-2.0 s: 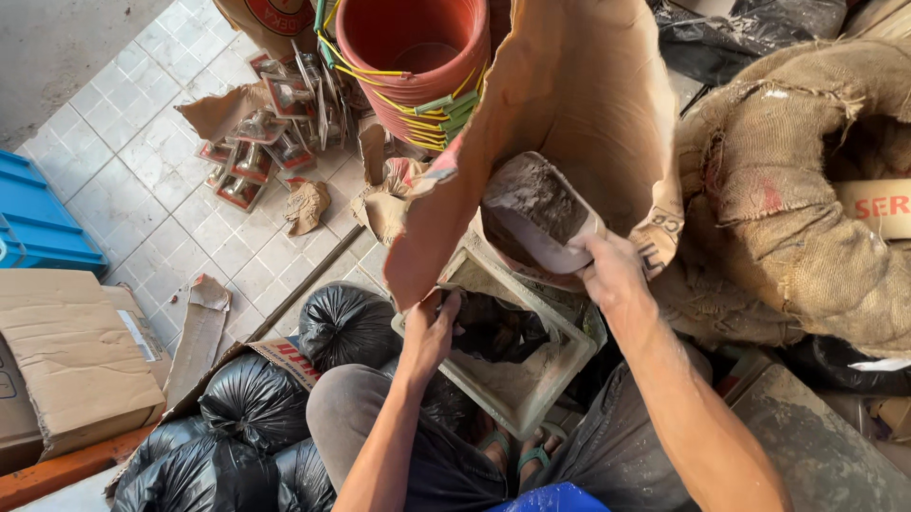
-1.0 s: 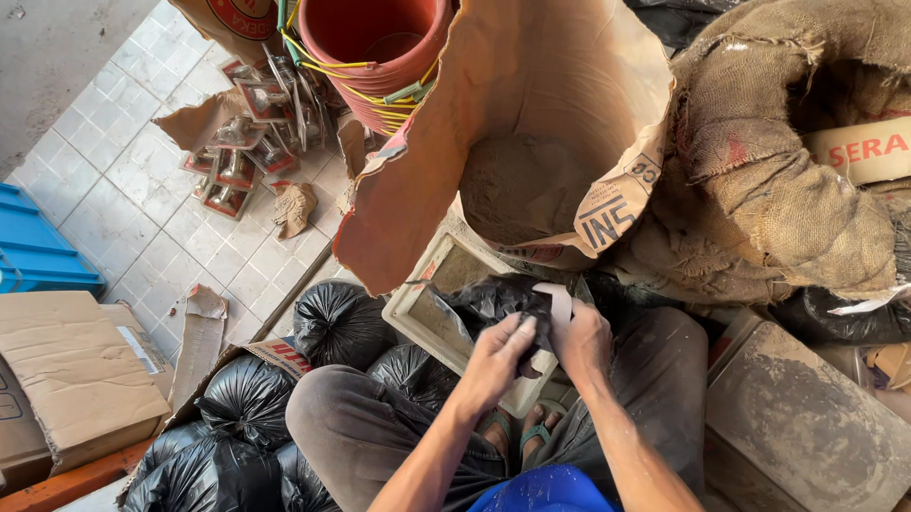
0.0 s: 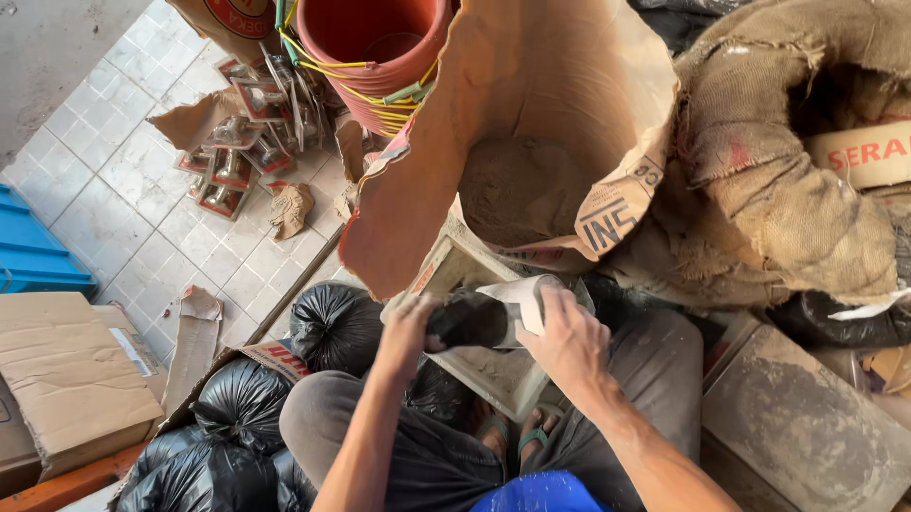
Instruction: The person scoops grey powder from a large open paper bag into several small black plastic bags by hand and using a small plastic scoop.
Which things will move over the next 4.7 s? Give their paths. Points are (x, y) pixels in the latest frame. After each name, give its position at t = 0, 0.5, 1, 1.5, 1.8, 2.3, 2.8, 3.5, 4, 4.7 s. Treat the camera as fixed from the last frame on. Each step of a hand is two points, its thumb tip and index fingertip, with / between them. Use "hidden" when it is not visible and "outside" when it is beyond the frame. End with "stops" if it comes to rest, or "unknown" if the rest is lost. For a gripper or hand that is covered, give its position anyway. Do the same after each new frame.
small white plastic scoop: (527, 303) (510, 125) (489, 177) (516, 186) (532, 195) (551, 209) (530, 200) (507, 319) (510, 308) (479, 174)
small open black plastic bag: (473, 321) (490, 310) (489, 303) (492, 313) (496, 314) (487, 316) (480, 315) (466, 321) (467, 311) (489, 309)
left hand: (433, 298)/(441, 297) (432, 242)/(426, 247) (439, 230)/(434, 245) (454, 290)/(434, 279) (459, 295)/(444, 281) (447, 278)/(446, 267) (428, 251)/(437, 256) (424, 256)/(442, 261) (432, 260)/(446, 270) (438, 245)/(449, 258)
right hand: (517, 328)/(541, 293) (504, 156)/(512, 134) (501, 193)/(479, 190) (515, 192)/(514, 173) (543, 191)/(535, 178) (583, 200)/(577, 185) (573, 211)/(563, 185) (530, 330)/(533, 321) (508, 338)/(524, 310) (490, 193)/(480, 162)

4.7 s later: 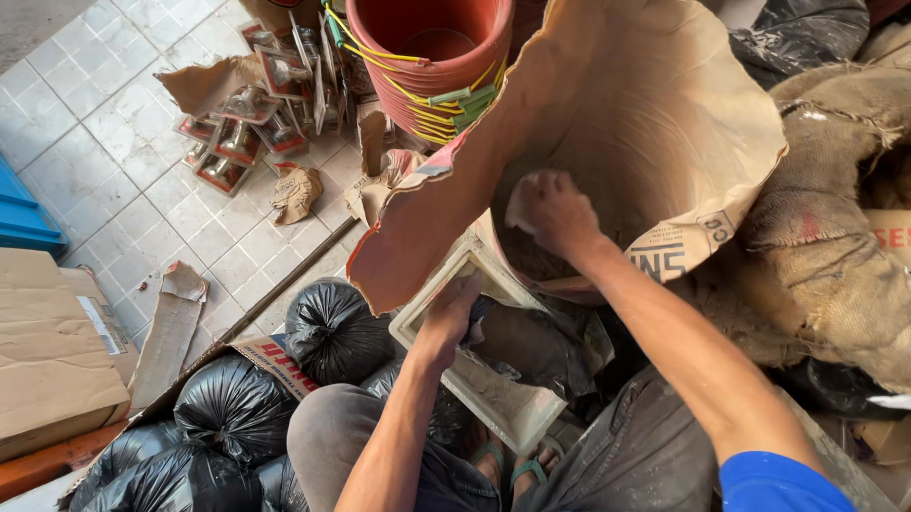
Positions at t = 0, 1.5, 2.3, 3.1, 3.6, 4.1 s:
small white plastic scoop: (530, 202) (563, 244) (584, 237) (552, 274) (500, 316) (550, 274)
small open black plastic bag: (527, 348) (518, 350) (520, 354) (527, 363) (484, 346) (506, 350)
left hand: (482, 274)/(488, 287) (473, 278)/(475, 288) (465, 269)/(469, 281) (452, 275)/(463, 271) (435, 268)/(449, 266) (436, 268)/(449, 275)
right hand: (538, 224)/(532, 189) (580, 231)/(566, 223) (630, 238)/(616, 211) (592, 263)/(570, 237) (501, 350)/(514, 306) (555, 309)/(595, 289)

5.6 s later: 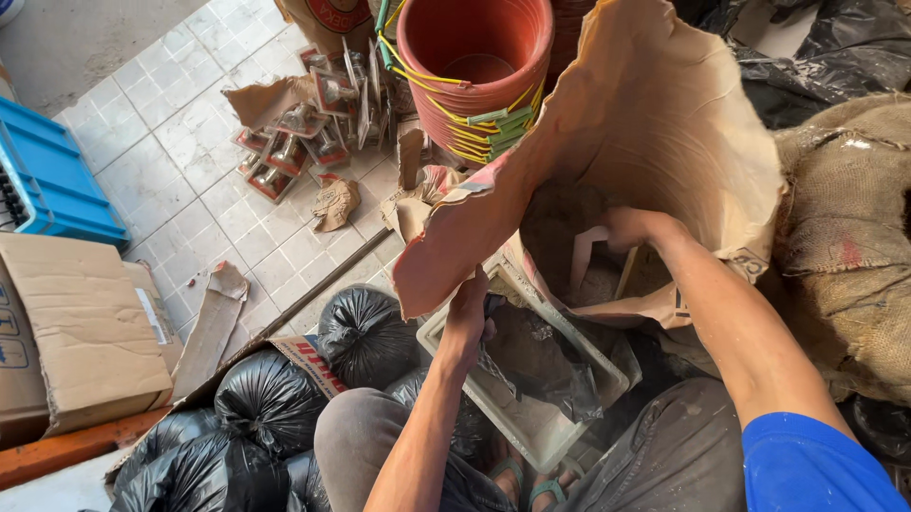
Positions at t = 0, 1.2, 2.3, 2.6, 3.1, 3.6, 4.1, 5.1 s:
small white plastic scoop: (601, 262) (570, 294) (630, 199) (649, 209) (650, 227) (626, 221) (608, 233) (583, 229)
small open black plastic bag: (537, 360) (534, 368) (520, 355) (519, 353) (524, 341) (527, 339) (531, 342) (535, 341)
right hand: (622, 247)/(601, 238) (599, 278)/(592, 255) (625, 229)/(661, 201) (640, 229)/(664, 204) (628, 243)/(678, 224) (635, 216)/(649, 219) (595, 245)/(622, 231) (580, 232)/(589, 237)

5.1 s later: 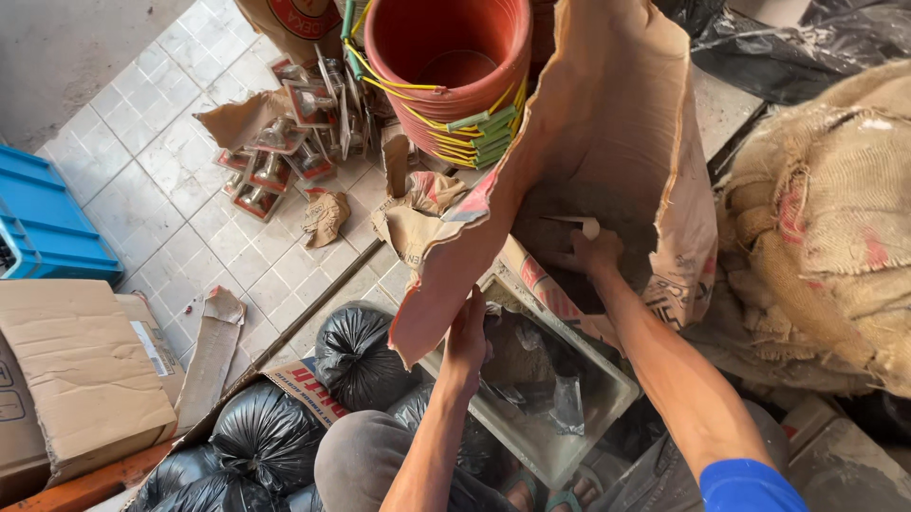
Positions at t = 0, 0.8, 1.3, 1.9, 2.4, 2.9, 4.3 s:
small white plastic scoop: (578, 230) (590, 236) (575, 320) (506, 355) (561, 372) (624, 228) (602, 254)
small open black plastic bag: (530, 367) (530, 375) (522, 382) (489, 388) (502, 377) (515, 382) (522, 366)
left hand: (473, 285)/(491, 308) (469, 285)/(487, 311) (452, 289)/(467, 298) (458, 293)/(470, 300) (451, 293)/(466, 304) (457, 282)/(479, 307) (471, 286)/(480, 288)
right hand: (575, 234)/(585, 238) (614, 262)/(619, 261) (602, 340)/(604, 343) (513, 378)/(534, 358) (557, 410)/(583, 383) (613, 259)/(640, 205) (595, 251)/(610, 252)

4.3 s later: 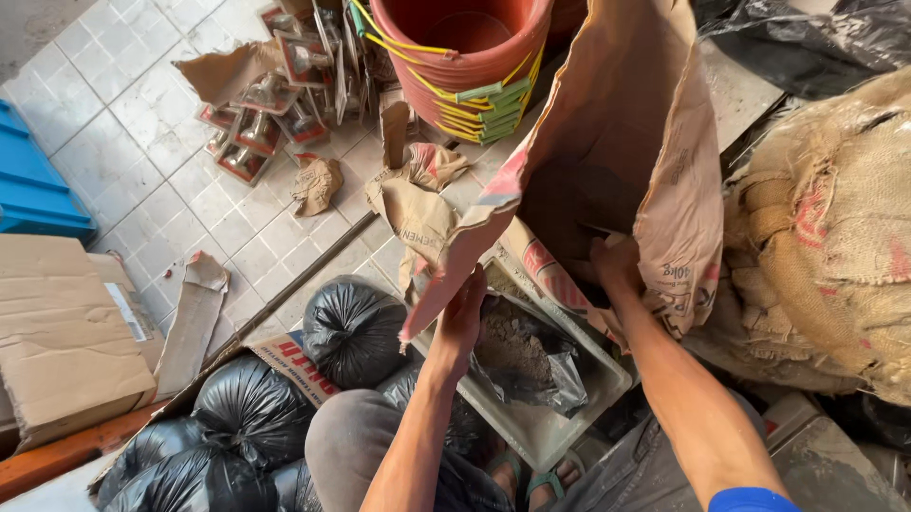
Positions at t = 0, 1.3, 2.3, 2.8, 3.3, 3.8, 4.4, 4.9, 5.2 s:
small white plastic scoop: (609, 240) (583, 218) (504, 330) (570, 358) (618, 197) (584, 205) (573, 236) (559, 230) (581, 224)
small open black plastic bag: (527, 354) (524, 365) (487, 378) (499, 368) (528, 376) (524, 374) (530, 373) (528, 366) (533, 377)
left hand: (479, 270)/(486, 271) (470, 269)/(487, 286) (471, 276)/(478, 286) (466, 281)/(470, 293) (465, 282)/(479, 296) (478, 278)/(484, 290) (492, 278)/(487, 282) (477, 281)/(454, 279) (472, 276)/(478, 294)
right hand: (603, 237)/(617, 238) (610, 245)/(612, 238) (515, 366)/(541, 348) (566, 410)/(603, 396) (604, 243)/(657, 199) (571, 240)/(606, 208) (568, 244)/(594, 226) (583, 255)/(591, 253) (615, 255)/(618, 253)

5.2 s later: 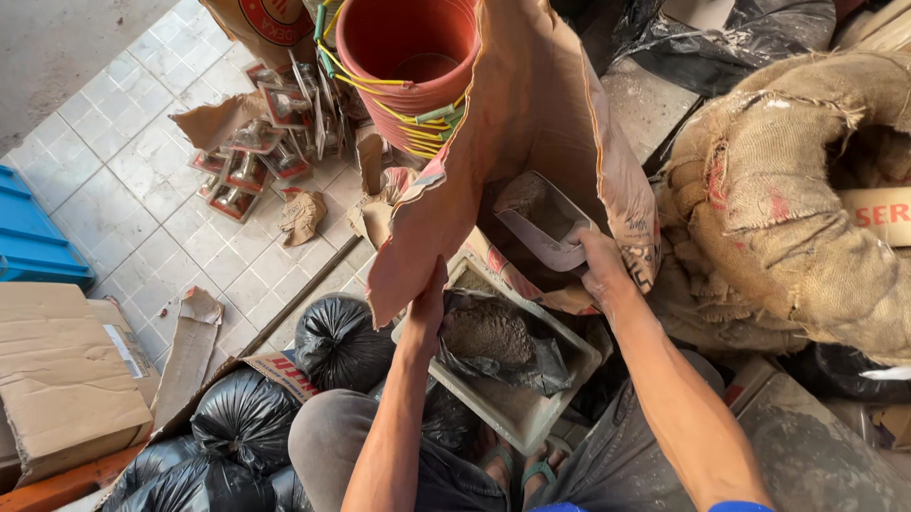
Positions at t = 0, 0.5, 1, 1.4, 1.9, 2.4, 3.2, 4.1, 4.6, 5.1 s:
small white plastic scoop: (544, 222) (520, 336) (501, 325) (568, 236) (525, 223) stops
small open black plastic bag: (501, 340) (459, 342) (459, 343) (490, 342) (492, 338) (515, 343) (522, 413) (535, 380) (509, 370) (484, 364)
left hand: (437, 252)/(448, 276) (429, 259)/(442, 276) (429, 261)/(444, 281) (433, 259)/(445, 279) (438, 261)/(448, 284) (445, 279)/(464, 299) (472, 329)/(478, 334) (506, 333)/(503, 347) (404, 300)/(410, 314) (387, 318)/(384, 330)
right hand: (566, 235)/(571, 236) (540, 351)/(555, 337) (491, 359)/(498, 319) (547, 279)/(605, 225) (539, 366)/(571, 347) (570, 352)/(570, 363) (571, 389)/(575, 398) (573, 405)/(577, 406) (590, 363)/(579, 378) (557, 373)/(561, 374)

